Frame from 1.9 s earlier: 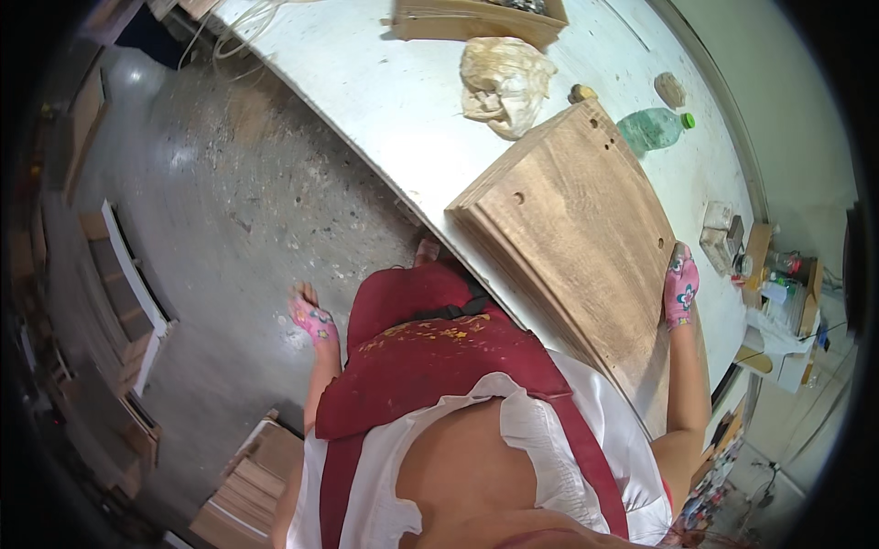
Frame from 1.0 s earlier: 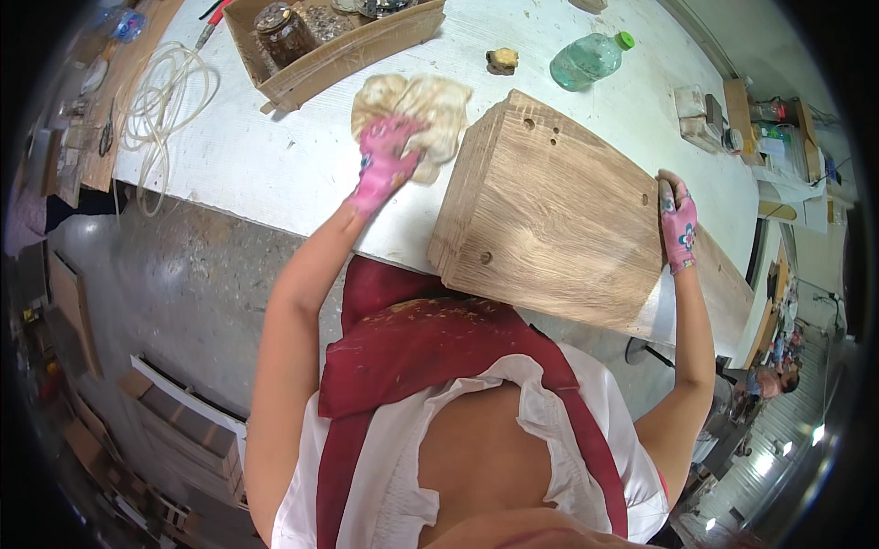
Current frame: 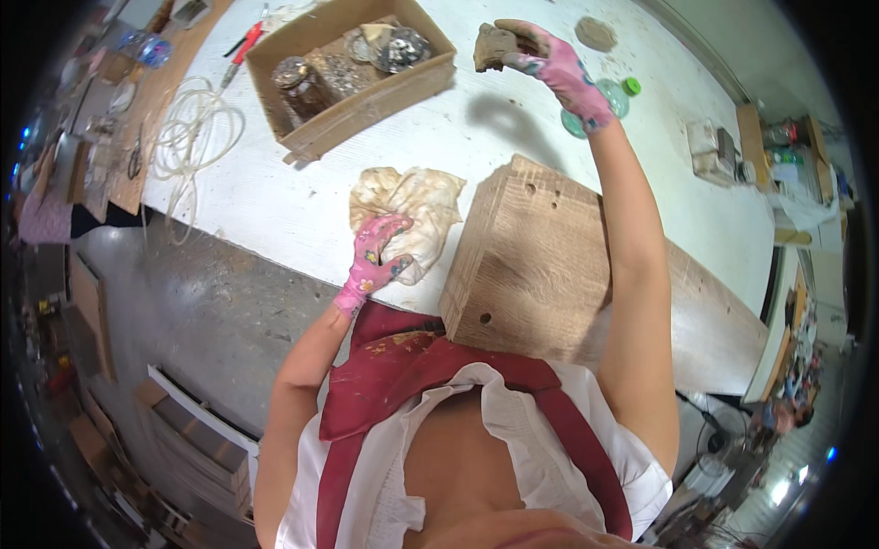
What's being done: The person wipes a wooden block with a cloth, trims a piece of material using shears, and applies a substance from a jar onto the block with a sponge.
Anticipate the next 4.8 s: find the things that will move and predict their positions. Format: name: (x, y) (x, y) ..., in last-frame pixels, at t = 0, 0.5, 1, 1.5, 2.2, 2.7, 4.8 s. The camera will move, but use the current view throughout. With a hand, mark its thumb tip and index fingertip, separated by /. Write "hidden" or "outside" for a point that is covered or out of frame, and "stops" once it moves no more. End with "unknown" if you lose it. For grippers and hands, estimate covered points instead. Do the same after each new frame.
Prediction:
stained crumpled cloth: (408, 217) (405, 240) stops
dirty brown and yellow sponge: (494, 48) (408, 132) (363, 166) (363, 167) (374, 178) (361, 175) (377, 151)
left hand: (411, 257)/(411, 226) (385, 150)/(387, 111) (361, 190)/(353, 145) (356, 187)/(356, 150) (352, 194)/(386, 164) (375, 194)/(350, 154) (389, 174)/(367, 148)
right hand: (503, 57)/(501, 28) (437, 141)/(401, 99) (411, 193)/(370, 112) (398, 205)/(370, 141) (406, 185)/(370, 137) (405, 179)/(371, 129) (392, 181)/(385, 127)

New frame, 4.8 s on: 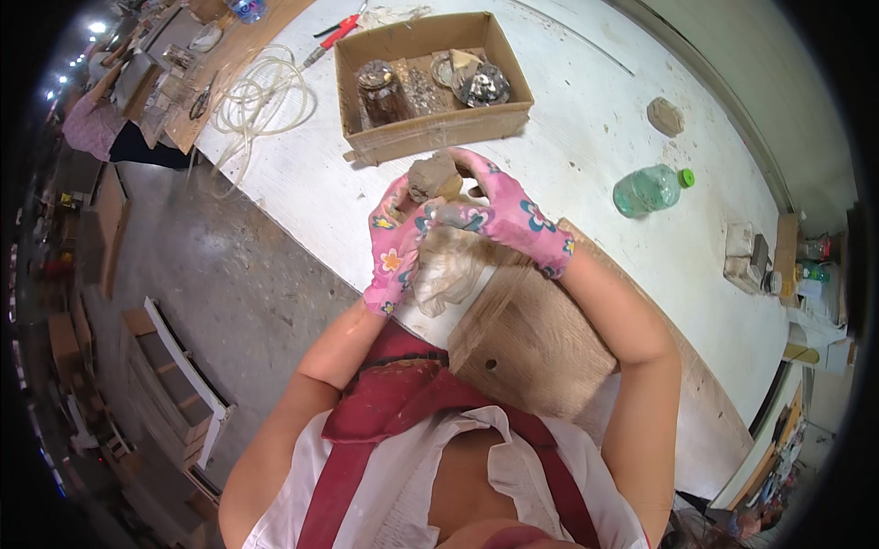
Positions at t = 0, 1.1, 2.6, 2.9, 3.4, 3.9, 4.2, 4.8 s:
dirty brown and yellow sponge: (435, 177) (426, 202) (403, 228) (375, 264) (401, 274) (343, 273) (237, 226) (189, 138)
left hand: (441, 202)/(427, 171) (416, 219)/(405, 184) (407, 240)/(397, 212) (375, 269)/(372, 248) (396, 281)/(399, 264) (330, 281)/(339, 262) (226, 229)/(235, 216) (190, 138)/(189, 136)
right hand: (442, 210)/(450, 156) (458, 203)/(454, 175) (462, 184)/(455, 167) (457, 192)/(453, 177) (465, 260)/(463, 243) (461, 259)/(460, 244) (454, 244)/(442, 230) (407, 244)/(408, 232)

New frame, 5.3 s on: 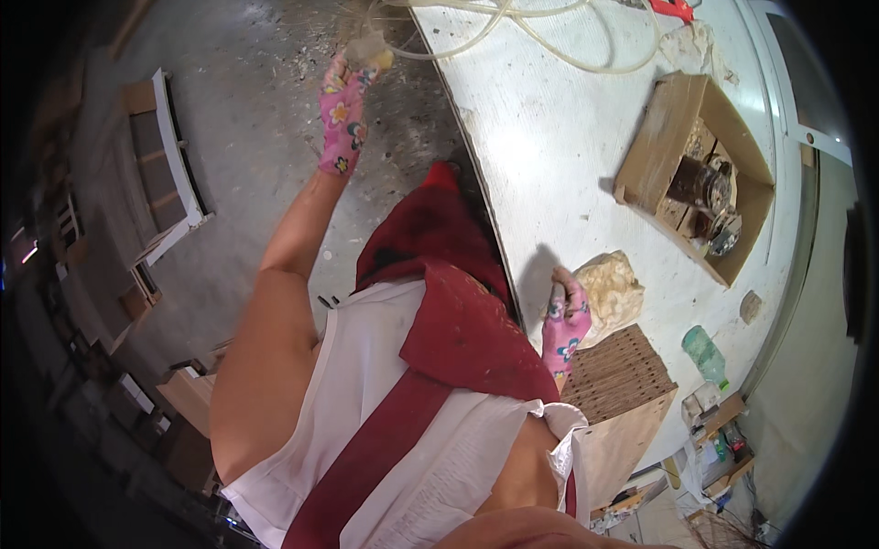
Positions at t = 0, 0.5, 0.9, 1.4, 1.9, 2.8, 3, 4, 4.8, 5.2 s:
dirty brown and yellow sponge: (368, 54) (394, 88) outside outside outside outside outside outside (475, 26) (482, 65)
black-handled metal shears: outside outside outside outside outside outside outside outside (581, 31) (575, 68)
pale yellow sponge wedge: (734, 190) (734, 190) (734, 190) (734, 190) (734, 190) (734, 190) (737, 183) (716, 146) (684, 135) (684, 135)
round glass dish: (720, 180) (720, 180) (720, 180) (720, 180) (720, 180) (720, 180) (720, 180) hidden (728, 166) (612, 212)
left hand: (367, 63)/(358, 44) (391, 95)/(390, 74) outside outside outside outside outside outside (482, 54)/(491, 20) (489, 87)/(497, 60)
right hand: (557, 286)/(559, 272) (544, 301)/(551, 280) (551, 268)/(554, 252) (512, 228)/(522, 207) (520, 229)/(531, 209) (700, 248)/(709, 235) (734, 191)/(746, 190) (720, 168)/(729, 139) (749, 183)/(752, 181) (662, 256)/(671, 252)

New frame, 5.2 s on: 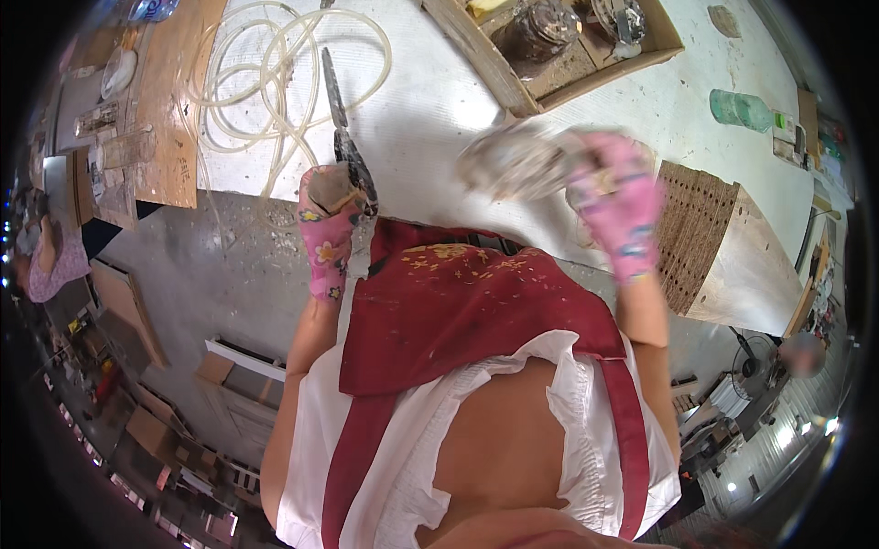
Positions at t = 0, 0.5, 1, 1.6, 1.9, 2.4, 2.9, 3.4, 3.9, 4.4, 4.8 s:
dirty brown and yellow sponge: (331, 187) (391, 206) (438, 200) (451, 182) (456, 186) (456, 188) (453, 192) (451, 196) (441, 183) (451, 189) (456, 195)
black-handled metal shears: (345, 144) (413, 164) (521, 184) (500, 204) (492, 205) (491, 205) (494, 207) (497, 217) (507, 213) stops
round glass dish: (505, 162) (461, 175) stops
left hand: (351, 190)/(333, 170) (406, 209)/(393, 186) (451, 221)/(438, 183) (449, 202)/(429, 166) (456, 210)/(439, 183) (453, 207)/(439, 180) (454, 210)/(438, 179) (453, 212)/(443, 180) (432, 201)/(426, 173) (435, 207)/(436, 180) (439, 209)/(440, 179)
right hand: (572, 148)/(576, 132) (490, 194)/(489, 171) (501, 204)/(497, 184) (497, 253)/(518, 214) (489, 249)/(511, 210) (495, 238)/(512, 213) (504, 235)/(519, 217) (503, 240)/(518, 225) (512, 234)/(520, 219) (516, 245)/(531, 204) (513, 244)/(526, 209)

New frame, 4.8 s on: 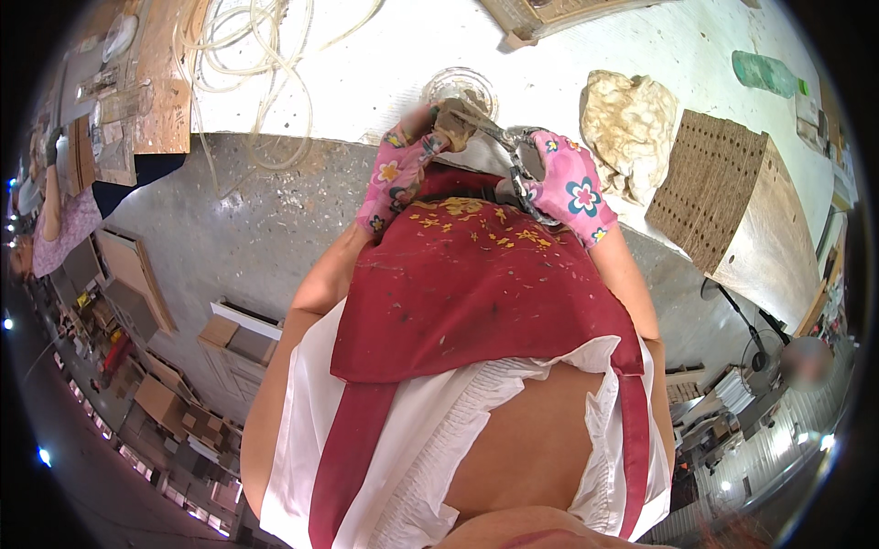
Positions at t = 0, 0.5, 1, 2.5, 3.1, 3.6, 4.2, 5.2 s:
left hand: (436, 137)/(438, 108) (443, 135)/(441, 109) (440, 138)/(441, 111) (415, 122)/(445, 113) (418, 112)/(450, 109) (415, 119)/(439, 109) (416, 110)/(446, 121) (420, 117)/(447, 116)

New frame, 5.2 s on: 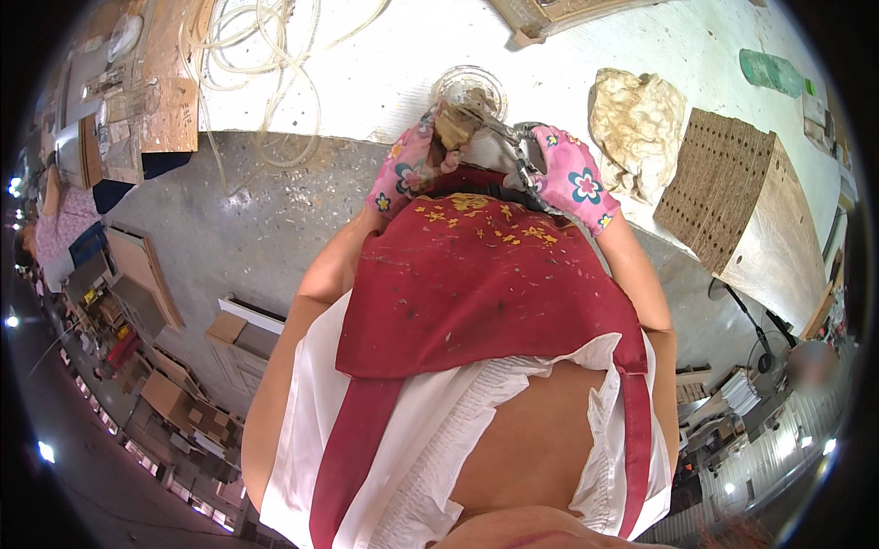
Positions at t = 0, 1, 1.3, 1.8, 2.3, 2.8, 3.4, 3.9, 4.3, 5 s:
dirty brown and yellow sponge: (455, 126) (459, 119) (447, 111) (456, 107) (459, 124) (456, 116) (459, 125) (455, 126) (451, 113) (394, 97)
black-handled metal shears: (512, 137) (522, 139) (528, 140) (511, 135) (515, 143) (524, 140) (511, 138) (525, 137) (521, 127) (534, 131)
left hand: (429, 116)/(456, 114) (424, 104)/(453, 101) (417, 112)/(442, 87) (438, 122)/(440, 92) (442, 130)/(453, 110) (440, 136)/(441, 99) (453, 142)/(453, 103) (446, 141)/(444, 109) (432, 130)/(431, 98) (391, 116)/(383, 82)
right hand: (526, 168)/(537, 135) (529, 161)/(539, 144) (534, 171)/(541, 146) (520, 170)/(544, 131) (525, 170)/(541, 145) (529, 170)/(541, 139) (522, 170)/(541, 134) (538, 171)/(543, 139) (534, 167)/(548, 133) (548, 164)/(553, 141)

